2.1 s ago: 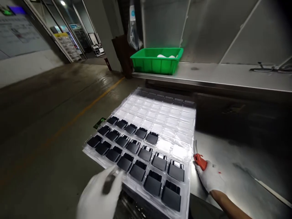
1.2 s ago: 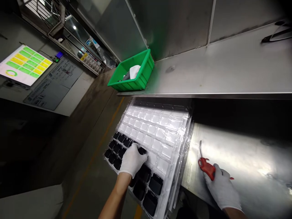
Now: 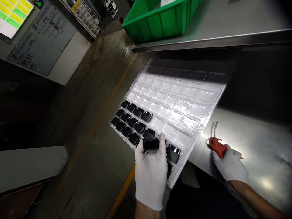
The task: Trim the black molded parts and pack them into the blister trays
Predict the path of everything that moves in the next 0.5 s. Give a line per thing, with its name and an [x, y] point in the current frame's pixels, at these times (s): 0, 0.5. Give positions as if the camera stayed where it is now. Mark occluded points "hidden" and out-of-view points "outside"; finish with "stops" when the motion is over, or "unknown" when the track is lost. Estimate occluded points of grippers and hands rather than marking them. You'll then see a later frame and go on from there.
black molded part: [151, 144] [154, 150]

